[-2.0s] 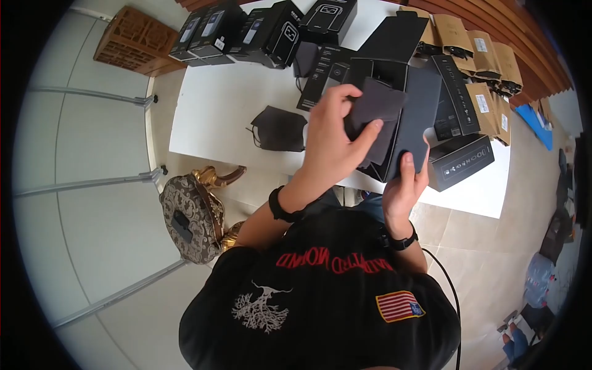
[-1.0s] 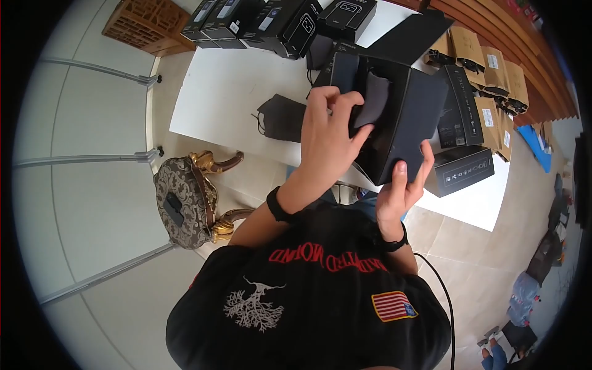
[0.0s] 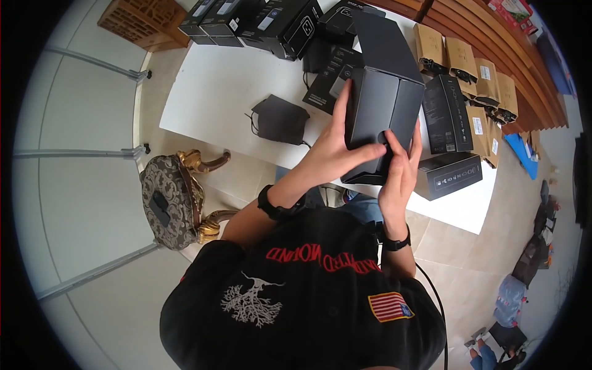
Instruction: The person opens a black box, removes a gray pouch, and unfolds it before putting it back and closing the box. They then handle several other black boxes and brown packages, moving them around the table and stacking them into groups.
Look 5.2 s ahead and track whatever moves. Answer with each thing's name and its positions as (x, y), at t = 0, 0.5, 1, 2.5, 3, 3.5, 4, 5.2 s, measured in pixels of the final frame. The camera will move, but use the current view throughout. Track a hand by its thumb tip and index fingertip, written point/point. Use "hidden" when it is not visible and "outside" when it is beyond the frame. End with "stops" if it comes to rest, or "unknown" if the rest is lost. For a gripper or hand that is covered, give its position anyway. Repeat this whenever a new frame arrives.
black box with robot face: (382, 120) (374, 143) (376, 120) (431, 103) (362, 158) (357, 171) hidden hidden
black printed 130W box sleeve: (333, 80) (333, 80) (333, 80) (319, 90) (301, 61) (308, 76) (382, 137) (395, 111)
black box with robot face: (300, 28) (300, 28) (300, 28) (300, 28) (300, 28) (300, 28) (300, 28) (277, 37)
left hand: (379, 148)/(343, 82) (365, 144)/(347, 99) (357, 119)/(344, 90) (295, 79)/(320, 74) (271, 63)/(300, 53) (288, 74)/(284, 64) (364, 127)/(354, 109) (248, 45)/(240, 38)
right hand: (397, 157)/(389, 133) (441, 146)/(426, 111) (376, 171)/(395, 137) (434, 160)/(420, 125) (356, 194)/(378, 153) (370, 201)/(382, 154) (443, 187)/(442, 145) (410, 149)/(403, 132)

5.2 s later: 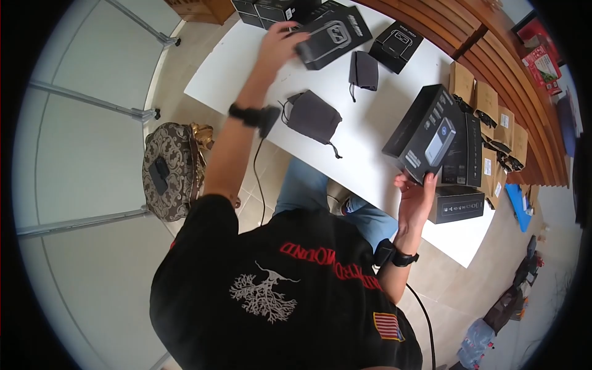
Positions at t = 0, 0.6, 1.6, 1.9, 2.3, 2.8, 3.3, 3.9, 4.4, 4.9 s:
black printed 130W box sleeve: (426, 134) (328, 13) hidden hidden hidden (318, 25) stops
black box with robot face: (331, 38) (235, 103) (384, 142) (385, 141) (389, 143) (391, 138) (397, 149) stops
gray fabric pouch: (313, 117) (313, 117) (313, 117) (313, 117) (313, 117) (313, 117) (313, 117) (339, 129) (328, 124) (313, 111)
left hand: (305, 36)/(296, 27) (212, 127)/(217, 125) (361, 163)/(358, 134) (356, 170)/(357, 141) (387, 132)/(381, 90) (379, 151)/(383, 112) (328, 137)/(340, 108) (320, 119)/(323, 104) (312, 115)/(316, 102) (328, 145)/(332, 126)
right hand: (430, 172)/(425, 156) (324, 16)/(341, 21) (471, 284)/(477, 282) (474, 262)/(478, 262) (452, 239)/(455, 242) (383, 152)/(412, 131) (429, 169)/(447, 148) (452, 315)/(444, 307) (483, 313)/(493, 305) (279, 177)/(290, 170)

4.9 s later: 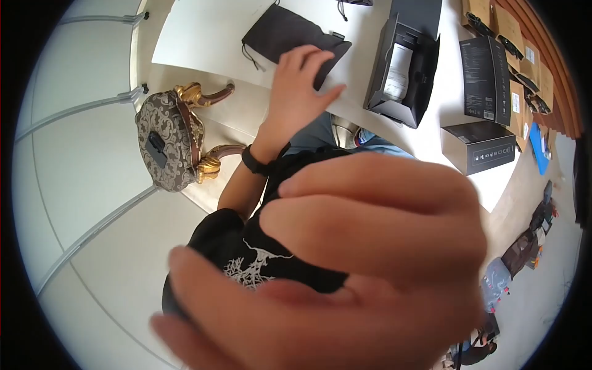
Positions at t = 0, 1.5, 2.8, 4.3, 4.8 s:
black box with robot face: (403, 74) (403, 74) (409, 71) (412, 71) (422, 81)
gray fabric pouch: (291, 39) (315, 52) (419, 57) (418, 68) hidden
left hand: (320, 76)/(320, 53) (310, 59)/(310, 43) (420, 71)/(388, 8) (385, 73)/(388, 36) (409, 95)/(408, 44)
right hand: (210, 168)/(224, 151) (322, 70)/(328, 43) (427, 86)/(452, 68) (436, 68)/(466, 55) (438, 89)/(454, 73)

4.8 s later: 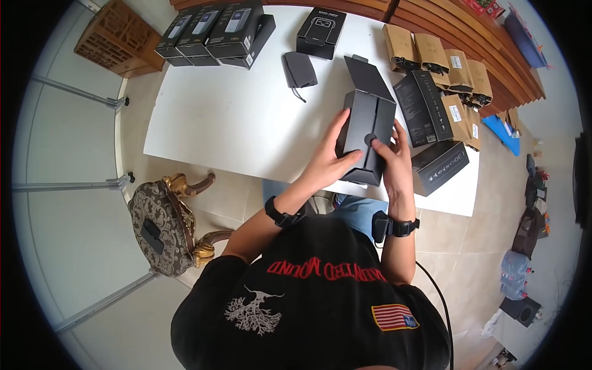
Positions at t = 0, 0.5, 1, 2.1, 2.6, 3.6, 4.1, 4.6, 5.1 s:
black box with robot face: (367, 135) (333, 124) (354, 114) (367, 111) (362, 118) (359, 118) (370, 130) (367, 134) (361, 130)
black printed 130W box sleeve: (439, 166) (439, 166) (439, 166) (439, 166) (439, 166) (459, 163) (292, 11) (311, 16) (346, 18)
left hand: (357, 152)/(345, 111) (318, 131)/(310, 104) (339, 135)/(322, 100) (318, 48)/(296, 32) (312, 63)/(301, 43) (436, 177)/(464, 130) (268, 67)/(245, 41) (334, 87)/(275, 36) (332, 75)/(316, 40)
right hand: (378, 138)/(390, 118) (354, 151)/(355, 122) (367, 149)/(377, 126) (384, 141)/(372, 131) (380, 142)/(371, 135) (372, 159)/(373, 142) (383, 175)/(389, 143) (367, 179)/(392, 142) (371, 176)/(392, 137)

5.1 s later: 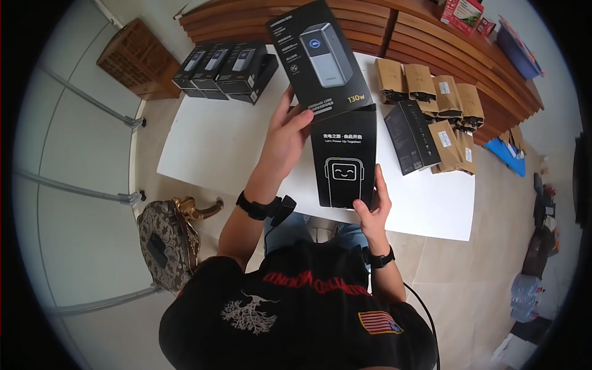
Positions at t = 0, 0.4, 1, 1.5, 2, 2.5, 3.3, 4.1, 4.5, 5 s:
black printed 130W box sleeve: (318, 60) (315, 63) (376, 132) (304, 110) (274, 85) (271, 77) stops
black box with robot face: (323, 71) (323, 71) (323, 71) (323, 71) (323, 71) (323, 71) (343, 102) (345, 104) (335, 120) (338, 164)
left hand: (309, 111)/(300, 80) (310, 112)/(300, 83) (362, 181)/(350, 142) (285, 139)/(286, 126) (271, 151)/(264, 135) (267, 114)/(262, 105) (329, 130)/(317, 108) (315, 113)/(310, 93) (308, 136)/(308, 118) (338, 168)/(325, 131)
right hand: (352, 201)/(374, 165) (356, 199)/(373, 161) (425, 170)/(421, 141) (309, 147)/(314, 112) (274, 103)/(280, 84) (283, 92)/(284, 71) (348, 147)/(353, 122) (334, 137)/(330, 101) (337, 154)/(324, 133) (367, 80)/(371, 50)

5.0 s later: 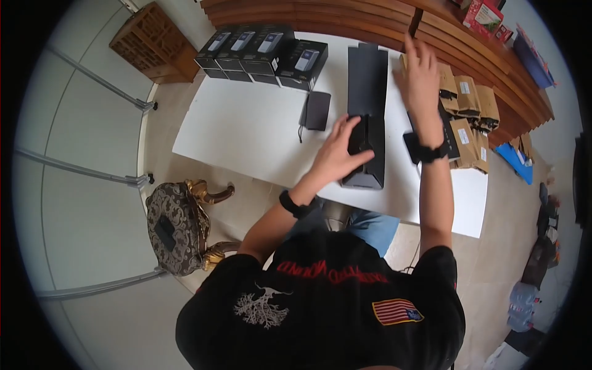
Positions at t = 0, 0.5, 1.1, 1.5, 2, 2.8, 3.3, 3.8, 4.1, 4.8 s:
black box with robot face: (364, 151) (365, 156) (364, 160) (364, 137) (364, 137) (364, 137) (364, 137) (364, 137) (364, 137) (365, 156)
gray fabric pouch: (316, 110) (316, 110) (319, 104) (328, 134) (361, 164) (380, 167) (375, 171) (377, 168) (368, 172) (383, 146)
left hand: (366, 154)/(355, 117) (353, 162)/(345, 125) (315, 120)/(309, 99) (318, 153)/(311, 122) (353, 178)/(356, 159) (368, 174)/(370, 162) (362, 172)/(355, 167) (361, 173)/(359, 150) (374, 188)/(368, 148) (363, 166)/(345, 127)
right hand: (399, 72)/(407, 44) (357, 174)/(376, 133) (398, 171)/(411, 149) (378, 176)/(395, 143) (361, 182)/(374, 147) (385, 175)/(397, 147) (371, 171)/(391, 146) (372, 168)/(382, 154) (364, 181)/(371, 148) (378, 147)/(390, 141)

